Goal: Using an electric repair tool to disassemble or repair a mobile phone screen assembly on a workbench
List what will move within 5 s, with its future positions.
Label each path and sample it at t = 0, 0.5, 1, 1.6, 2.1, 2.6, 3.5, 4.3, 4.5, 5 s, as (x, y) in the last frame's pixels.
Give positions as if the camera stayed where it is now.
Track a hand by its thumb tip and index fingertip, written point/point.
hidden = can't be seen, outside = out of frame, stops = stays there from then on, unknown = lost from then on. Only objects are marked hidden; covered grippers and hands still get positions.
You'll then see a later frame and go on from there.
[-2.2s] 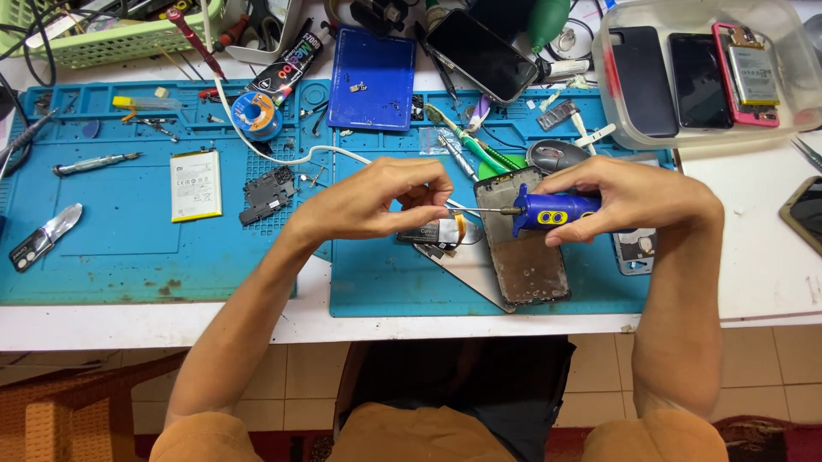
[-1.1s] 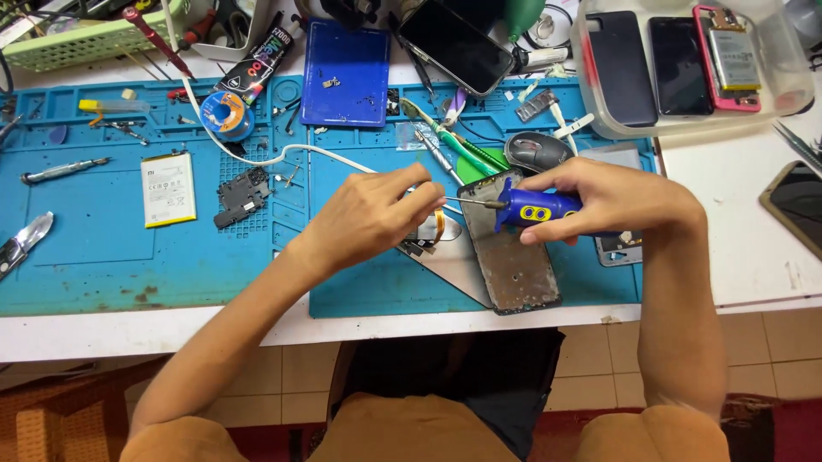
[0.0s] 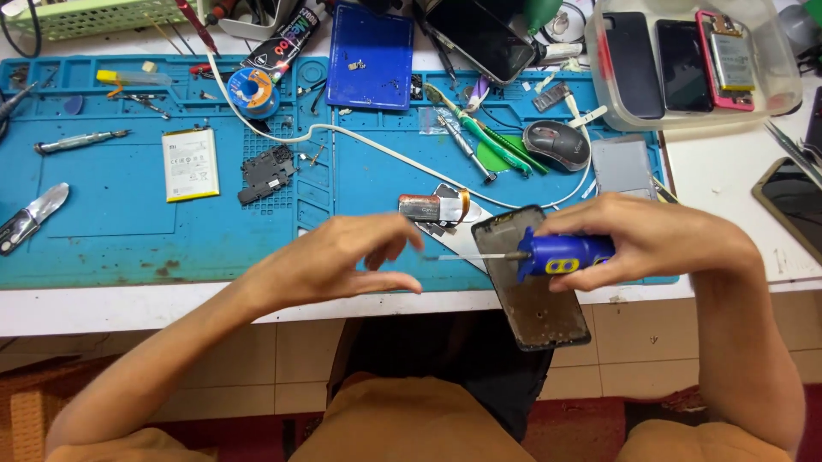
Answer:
blue electric rotary tool: (563, 254) (566, 248) (566, 255) (563, 251) (681, 196) (598, 137) (502, 140) (510, 134) (511, 130) (506, 140)
gray metal phone frame: (530, 281) (533, 271) (537, 280) (535, 271) (614, 222) (542, 160) (386, 83) (394, 98) stops
left hand: (414, 295)/(416, 255) (457, 253)/(448, 242) (458, 264)/(452, 258) (440, 259)/(435, 258) (366, 150)/(360, 150) (373, 84)/(413, 44) (356, 62)/(414, 79) (371, 81)/(396, 74) (374, 82)/(397, 73) (377, 80)/(401, 69)
right hand: (553, 296)/(549, 274) (555, 286)/(541, 256) (559, 293)/(552, 274) (555, 287)/(563, 270) (661, 239)/(635, 192) (576, 174)/(561, 143) (490, 152)/(493, 126) (490, 144)/(503, 114) (492, 138)/(508, 111) (485, 149)/(501, 122)

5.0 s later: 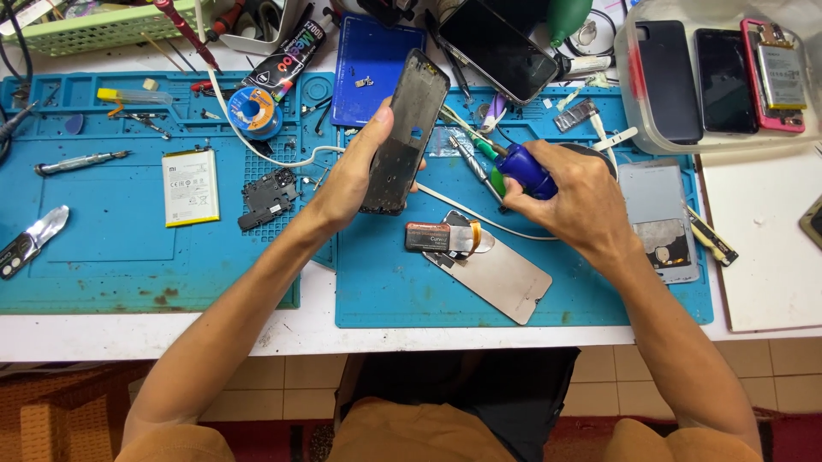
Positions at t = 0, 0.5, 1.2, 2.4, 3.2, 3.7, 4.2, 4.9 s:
blue electric rotary tool: (525, 171) (521, 175) (517, 180) (505, 195) (505, 199) (511, 193) (507, 196) (505, 201)
gray metal phone frame: (405, 133) (401, 130) (399, 128) (391, 119) (387, 114) (354, 96) (372, 109) (369, 105)
left hand: (385, 112)/(413, 93) (377, 112)/(409, 101) (373, 105)/(425, 133) (361, 95)/(418, 117) (354, 92)/(409, 95) (361, 94)/(398, 117) (378, 127)/(390, 105) (374, 124)/(382, 101)
right hand: (502, 180)/(520, 150) (500, 187)/(517, 154) (497, 194)/(509, 159) (491, 218)/(496, 169) (491, 224)/(494, 174) (496, 214)/(499, 168) (492, 218)/(496, 170) (489, 223)/(493, 177)

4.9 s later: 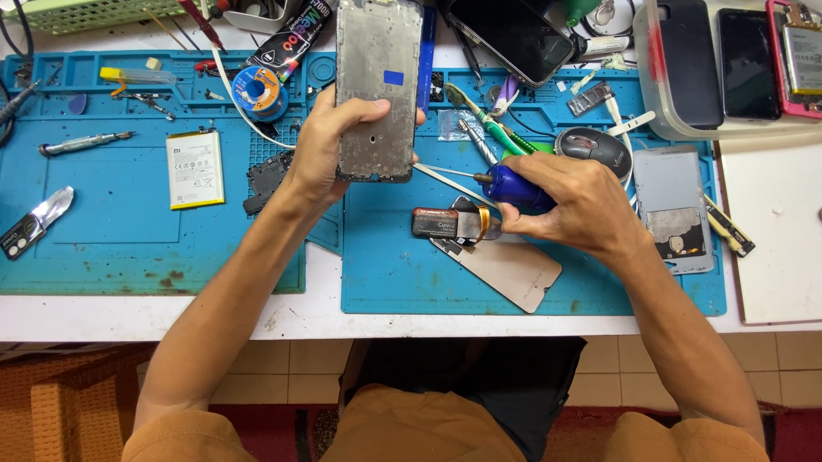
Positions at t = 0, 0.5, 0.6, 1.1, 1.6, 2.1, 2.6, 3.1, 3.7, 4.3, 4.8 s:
blue electric rotary tool: (515, 187) (514, 188) (513, 189) (514, 187) (510, 189) (507, 196) (520, 176) (520, 170) (510, 185) (502, 192) (502, 186)
gray metal phone frame: (378, 86) (376, 86) (375, 85) (370, 83) (362, 83) (341, 84) (337, 70) (344, 72) (344, 75) (341, 73) (332, 70)
left hand: (383, 105)/(390, 82) (381, 105)/(393, 80) (381, 104)/(394, 79) (379, 101)/(398, 84) (373, 102)/(375, 77) (361, 103)/(370, 74) (371, 81)/(378, 47) (392, 96)/(372, 23) (387, 90)/(392, 39) (382, 83)/(382, 30) (371, 65)/(369, 20)
right hand: (498, 210)/(504, 163) (498, 210)/(506, 164) (494, 213)/(504, 167) (497, 211)/(504, 163) (491, 213)/(504, 170) (489, 217)/(494, 170) (502, 193)/(510, 148) (503, 188)/(508, 137) (491, 196)/(497, 161) (483, 203)/(488, 169) (488, 198)/(491, 165)

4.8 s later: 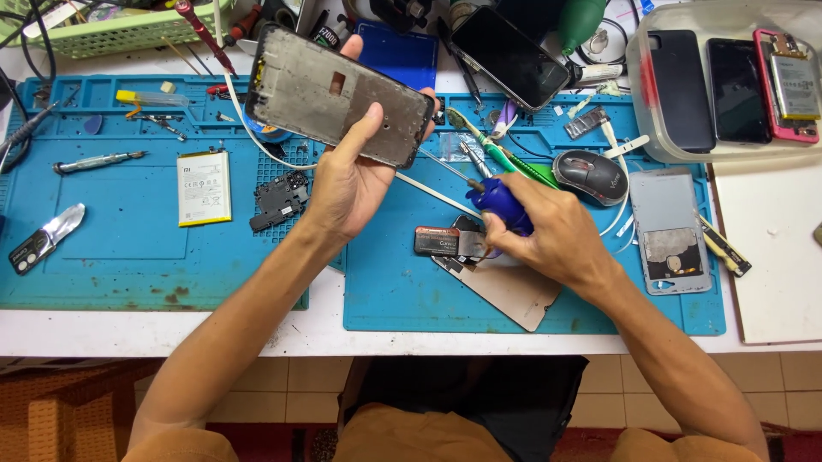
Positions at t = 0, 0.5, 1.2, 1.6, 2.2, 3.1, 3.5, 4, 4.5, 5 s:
blue electric rotary tool: (501, 205) (512, 196) (501, 205) (507, 202) (502, 207) (493, 210) (523, 190) (530, 188) (535, 202) (520, 198)
gray metal phone frame: (339, 96) (350, 99) (351, 109) (353, 104) (366, 110) (379, 120) (372, 112) (362, 103) (433, 143) (432, 198)
left hand: (376, 92)/(375, 51) (393, 117)/(375, 67) (388, 114)/(385, 99) (384, 112)/(385, 97) (395, 120)/(396, 106) (402, 128)/(409, 110) (392, 122)/(402, 102) (388, 114)/(394, 91) (378, 140)/(460, 136) (439, 154)/(472, 196)
right hand: (488, 217)/(491, 186) (493, 214)/(504, 167) (484, 213)/(493, 180) (489, 213)/(494, 179) (483, 217)/(487, 186) (476, 220)/(479, 188) (503, 204)/(510, 172) (515, 205)/(520, 177) (538, 195)/(501, 172) (505, 213)/(489, 188)

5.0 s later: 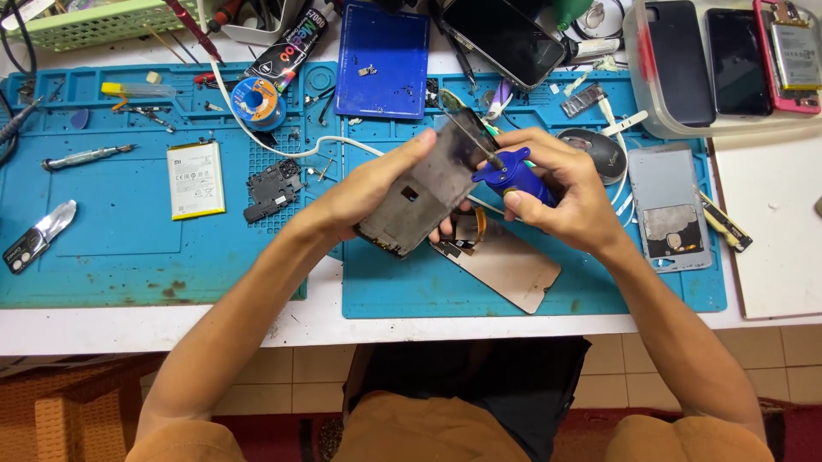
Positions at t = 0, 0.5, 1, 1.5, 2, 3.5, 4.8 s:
gray metal phone frame: (428, 182) (390, 131) (391, 133) (385, 125) stops
left hand: (432, 136)/(469, 179) (372, 85)/(423, 121) (374, 89)/(423, 114) (367, 80)/(422, 117) (370, 85)/(418, 107) (352, 74)/(424, 102) (366, 79)/(426, 112)
right hand: (502, 195)/(485, 170) (504, 192)/(513, 143) (498, 198)/(510, 145) (492, 202)/(498, 157) (495, 199)/(509, 146) (496, 205)/(504, 155) (496, 211)/(505, 156)

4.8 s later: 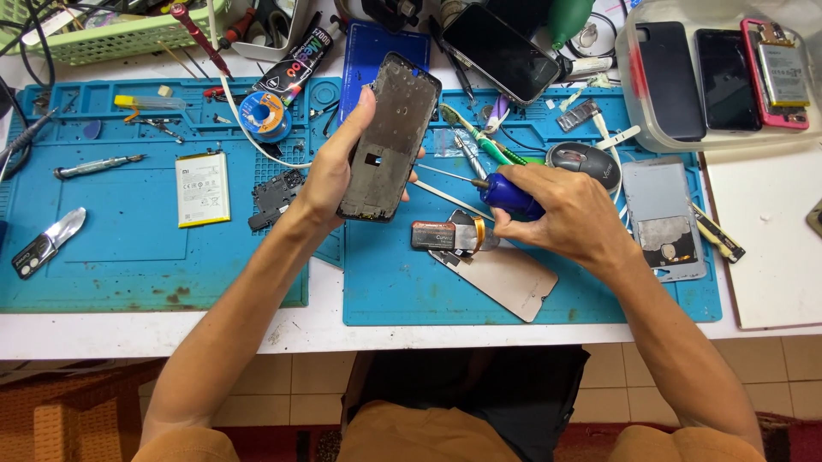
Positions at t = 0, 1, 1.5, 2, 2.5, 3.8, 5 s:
left hand: (368, 94)/(425, 125) (376, 102)/(425, 134) (379, 103)/(427, 136) (380, 104)/(427, 141) (375, 102)/(427, 133) (351, 89)/(420, 116) (349, 88)/(418, 114)

